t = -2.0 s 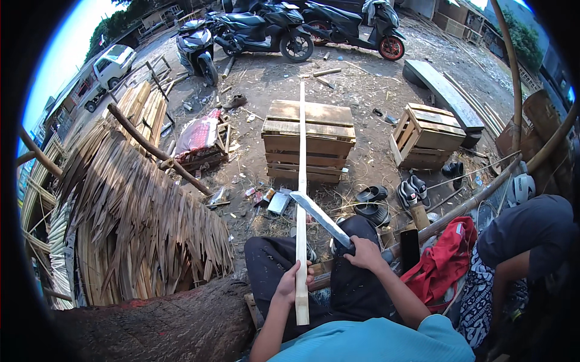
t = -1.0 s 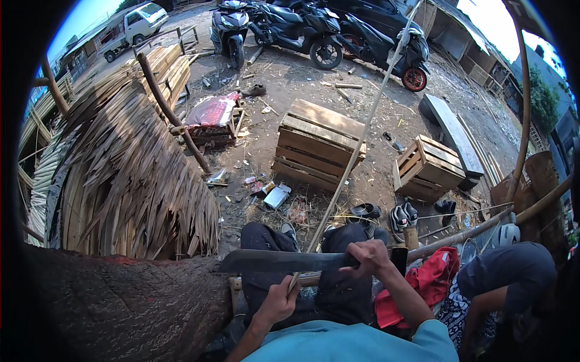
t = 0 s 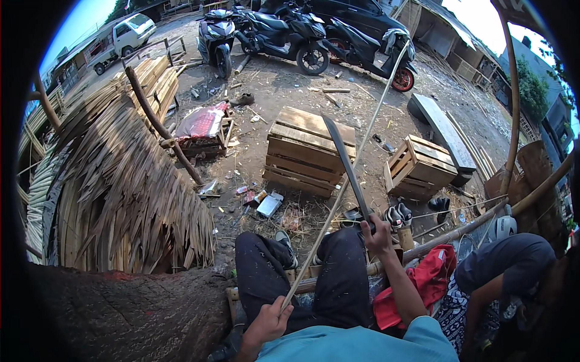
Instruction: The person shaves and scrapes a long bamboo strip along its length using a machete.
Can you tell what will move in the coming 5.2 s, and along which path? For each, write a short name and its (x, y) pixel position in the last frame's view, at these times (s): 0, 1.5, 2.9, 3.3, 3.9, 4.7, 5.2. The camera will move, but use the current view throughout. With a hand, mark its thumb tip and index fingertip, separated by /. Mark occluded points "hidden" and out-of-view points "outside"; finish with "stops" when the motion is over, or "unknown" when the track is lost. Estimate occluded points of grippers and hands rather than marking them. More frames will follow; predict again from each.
long bamboo strip: (348, 179) (348, 184) (351, 169) (323, 158) (346, 162) (315, 99) (315, 30)
machete with black handle: (351, 176) (291, 268) (320, 211) (328, 201) (291, 245) (357, 247) (399, 251)
left hand: (291, 303)/(288, 302) (290, 303)/(286, 301) (277, 302)/(271, 300) (234, 303)/(232, 298) (262, 289)/(259, 289) (239, 283)/(241, 282) (234, 278)/(238, 274)
right hand: (358, 220)/(367, 220) (335, 272)/(349, 260) (335, 243)/(339, 242) (338, 237)/(345, 235) (317, 275)/(326, 266) (356, 300)/(354, 294) (384, 317)/(378, 307)

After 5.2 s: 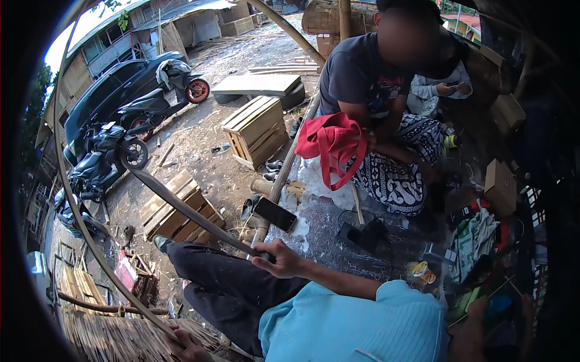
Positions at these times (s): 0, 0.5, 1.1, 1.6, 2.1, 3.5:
long bamboo strip: (69, 195) (116, 170) (167, 219) (186, 232) (190, 245) (196, 238)
machete with black handle: (199, 219) (194, 229) (214, 232) (202, 255) (207, 280) (186, 226)
left hand: (170, 326)/(171, 323) (190, 309)/(194, 307) (217, 309)/(219, 309) (218, 300)/(224, 302) (226, 295)/(232, 301) (232, 294)/(242, 301)
right hand: (253, 259)/(257, 255) (244, 258)/(247, 257) (243, 255)/(251, 259) (229, 268)/(239, 267) (235, 283)/(248, 278) (210, 226)/(218, 217)

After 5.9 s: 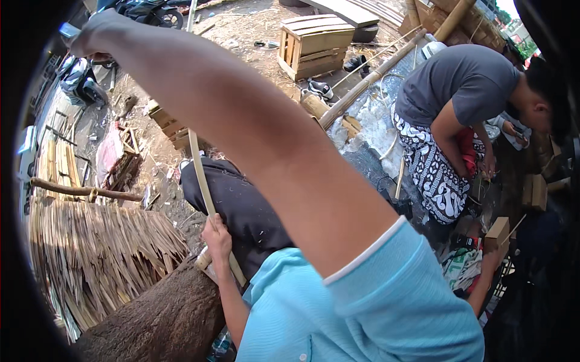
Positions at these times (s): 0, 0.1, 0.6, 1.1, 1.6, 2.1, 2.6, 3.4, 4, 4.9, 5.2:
long bamboo strip: (194, 145) (204, 131) (228, 98) (234, 76) (228, 68) (231, 65) (266, 60) (135, 45) (90, 76) (178, 121) (175, 129)
machete with black handle: hidden (99, 60) (225, 109) (226, 86) (215, 132) (227, 116) outside outside outside (192, 35) (160, 71)
left hand: (225, 203)/(230, 210) (225, 210)/(229, 218) (238, 257)/(238, 262) (234, 271)/(232, 272) (231, 262)/(229, 264) (232, 260)/(229, 260) (254, 251)/(252, 251) (209, 230)/(207, 231) (166, 215)/(168, 223) (197, 164)/(195, 172) (190, 164)/(193, 173)
right hand: (246, 74)/(259, 82) (133, 78)/(159, 83) (269, 122)/(285, 111) (273, 102)/(289, 91) (273, 117)/(288, 99) (282, 112)/(296, 94) (386, 17)/(372, 37) (389, 26)/(377, 44) (376, 21)/(372, 35) (234, 58)/(248, 61) (191, 89)/(205, 93)

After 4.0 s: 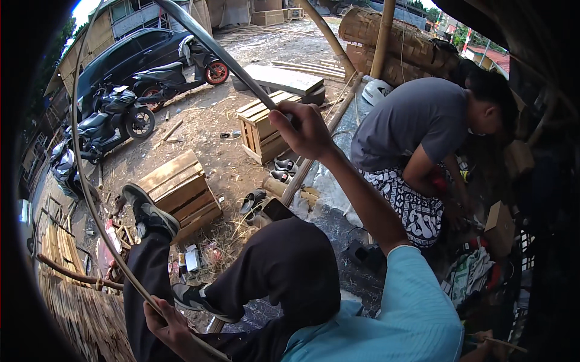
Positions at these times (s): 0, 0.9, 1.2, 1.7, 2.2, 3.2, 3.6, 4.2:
long bamboo strip: (86, 190) (160, 223) (160, 230) (177, 223) (186, 221) (150, 203) (147, 200) (143, 203)
machete with black handle: (231, 63) (154, 149) (137, 180) (169, 224) (168, 172) (138, 206) (151, 197) (147, 215)
left hand: (160, 296)/(163, 303) (183, 258)/(183, 265) (178, 258)/(182, 266) (198, 262)/(207, 265) (184, 230)/(181, 241) (167, 240)/(170, 241) (172, 257)/(163, 250) (171, 260)/(157, 249)
right hand: (271, 112)/(277, 121) (189, 167)/(202, 167) (165, 195)/(177, 197) (183, 227)/(197, 230) (179, 170)/(174, 187) (165, 211)/(178, 209) (178, 203)/(187, 192) (178, 216)/(185, 206)

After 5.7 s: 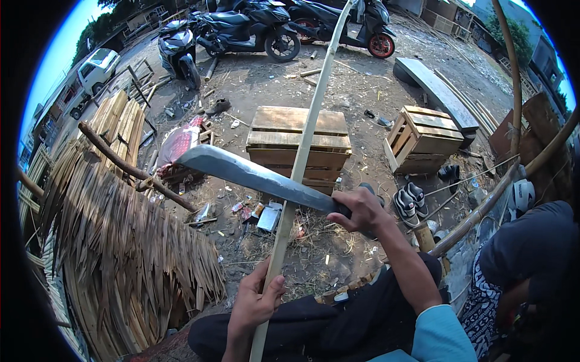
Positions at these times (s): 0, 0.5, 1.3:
long bamboo strip: (298, 172) (304, 169) (313, 149)
machete with black handle: (274, 184) (274, 186) (428, 129)
right hand: (328, 214)/(341, 203) (328, 215)/(339, 204) (412, 158)/(390, 158)

